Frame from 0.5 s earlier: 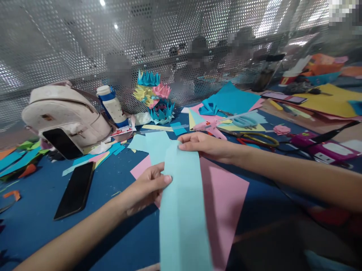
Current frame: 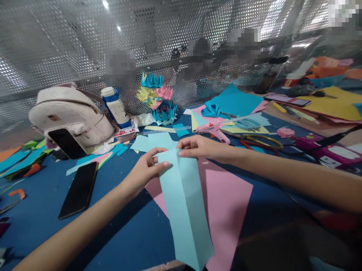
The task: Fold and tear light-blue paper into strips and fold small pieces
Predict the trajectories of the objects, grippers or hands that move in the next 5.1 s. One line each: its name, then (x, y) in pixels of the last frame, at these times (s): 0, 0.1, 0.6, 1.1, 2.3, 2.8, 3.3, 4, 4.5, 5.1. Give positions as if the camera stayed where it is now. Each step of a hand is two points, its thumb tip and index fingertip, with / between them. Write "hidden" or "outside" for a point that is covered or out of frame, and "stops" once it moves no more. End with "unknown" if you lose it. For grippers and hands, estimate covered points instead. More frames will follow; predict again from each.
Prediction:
creased light-blue paper strip: (184, 199) (187, 205) (190, 207) (189, 201) (182, 194) (181, 200) (182, 200) (160, 162) (158, 156) (190, 185)
left hand: (172, 162)/(170, 154) (175, 160)/(172, 154) (177, 168)/(171, 174) (177, 170)/(172, 177) (173, 169)/(168, 170) (174, 168)/(171, 170) (176, 172)/(172, 172) (157, 152)/(158, 148) (140, 138)/(138, 127) (164, 168)/(166, 150)
right hand: (178, 156)/(178, 157) (177, 161)/(176, 163) (175, 168)/(181, 172) (177, 171)/(182, 175) (175, 165)/(181, 166) (174, 169)/(181, 170) (173, 170)/(179, 172) (183, 139)/(186, 145) (186, 155)/(171, 154) (182, 168)/(176, 174)

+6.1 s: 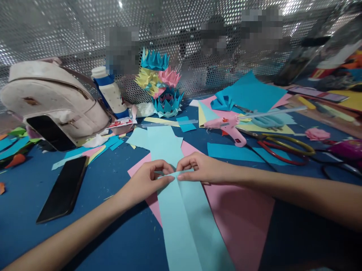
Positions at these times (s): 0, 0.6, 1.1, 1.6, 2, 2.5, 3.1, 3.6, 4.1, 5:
creased light-blue paper strip: (188, 221) (191, 223) (189, 221) (189, 217) (187, 216) (187, 210) (184, 209) (184, 202) (184, 205) (183, 191)
left hand: (176, 177)/(174, 177) (179, 178)/(172, 186) (177, 177)/(173, 189) (177, 178)/(168, 185) (178, 177)/(165, 184) (175, 173)/(166, 181) (173, 183)/(166, 187) (172, 175)/(168, 177) (171, 176)/(167, 181) (166, 164)/(165, 160)
right hand: (176, 179)/(180, 181) (178, 180)/(184, 184) (177, 180)/(184, 183) (176, 176)/(183, 178) (175, 177)/(184, 178) (175, 176)/(178, 171) (177, 179)/(186, 174) (178, 175)/(183, 173) (177, 178)/(187, 177) (177, 174)/(173, 168)

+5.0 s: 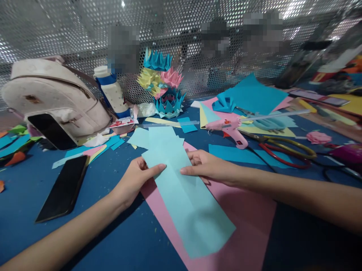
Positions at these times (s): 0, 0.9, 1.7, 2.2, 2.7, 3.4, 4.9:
creased light-blue paper strip: (184, 193) (191, 182) (187, 194) (188, 201) (191, 199) (184, 201) (173, 208)
left hand: (168, 165)/(167, 161) (169, 166)/(168, 159) (160, 179)/(164, 181) (180, 219)/(178, 192) (177, 230)/(182, 200) (175, 237)/(186, 212) (179, 191)/(179, 183)
right hand: (180, 175)/(175, 169) (186, 170)/(187, 160) (194, 182)/(190, 179) (198, 237)/(191, 193) (220, 231)/(203, 188) (181, 211)/(167, 188) (197, 181)/(193, 171)

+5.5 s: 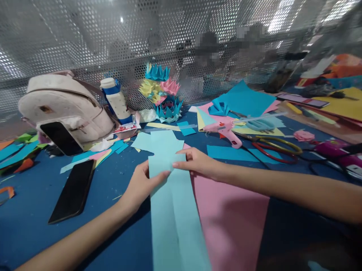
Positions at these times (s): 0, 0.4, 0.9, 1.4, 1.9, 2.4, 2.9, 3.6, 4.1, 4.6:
creased light-blue paper strip: (174, 209) (169, 205) (180, 206) (184, 210) (184, 211) (178, 209) stops
left hand: (171, 171)/(168, 164) (168, 167)/(164, 168) (171, 172)/(168, 173) (172, 175)/(170, 181) (171, 174)/(170, 180) (171, 176)/(163, 182) (171, 176)/(163, 182) (171, 174)/(169, 174) (171, 175)/(169, 175) (171, 176)/(164, 181)
right hand: (172, 167)/(173, 166) (172, 172)/(176, 174) (171, 171)/(174, 173) (172, 174)/(174, 176) (171, 173)/(174, 176) (171, 174)/(177, 172) (172, 175)/(177, 174) (171, 176)/(172, 177) (171, 175)/(173, 176) (170, 174)/(175, 173)

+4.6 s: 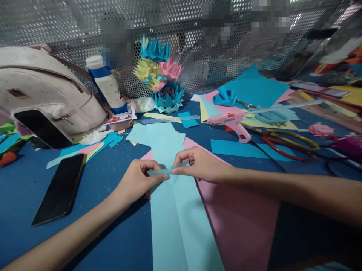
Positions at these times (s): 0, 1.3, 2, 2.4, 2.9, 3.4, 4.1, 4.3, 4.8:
creased light-blue paper strip: (178, 216) (178, 201) (175, 196) (175, 196) (172, 191) (170, 193) (171, 206) (172, 206) (171, 214)
left hand: (171, 175)/(162, 180) (167, 171)/(163, 168) (165, 167)/(165, 165) (165, 167)/(164, 166) (165, 166)/(164, 165) (167, 164)/(164, 167) (172, 173)/(168, 170) stops
right hand: (170, 174)/(176, 172) (172, 168)/(175, 166) (172, 166)/(177, 165) (172, 165)/(176, 164) (170, 173)/(173, 172) (171, 180)/(170, 177) (172, 174)/(166, 163) (170, 173)/(165, 162) (170, 175)/(168, 167)

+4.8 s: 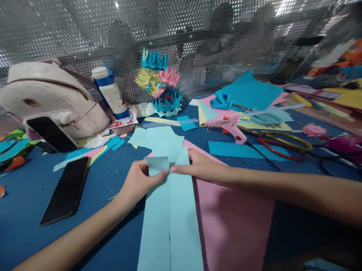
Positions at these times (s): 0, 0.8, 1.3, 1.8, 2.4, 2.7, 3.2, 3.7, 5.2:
creased light-blue paper strip: (170, 211) (172, 207) (172, 209) (172, 205) (171, 201) (170, 202) (168, 205) (171, 196) (171, 206)

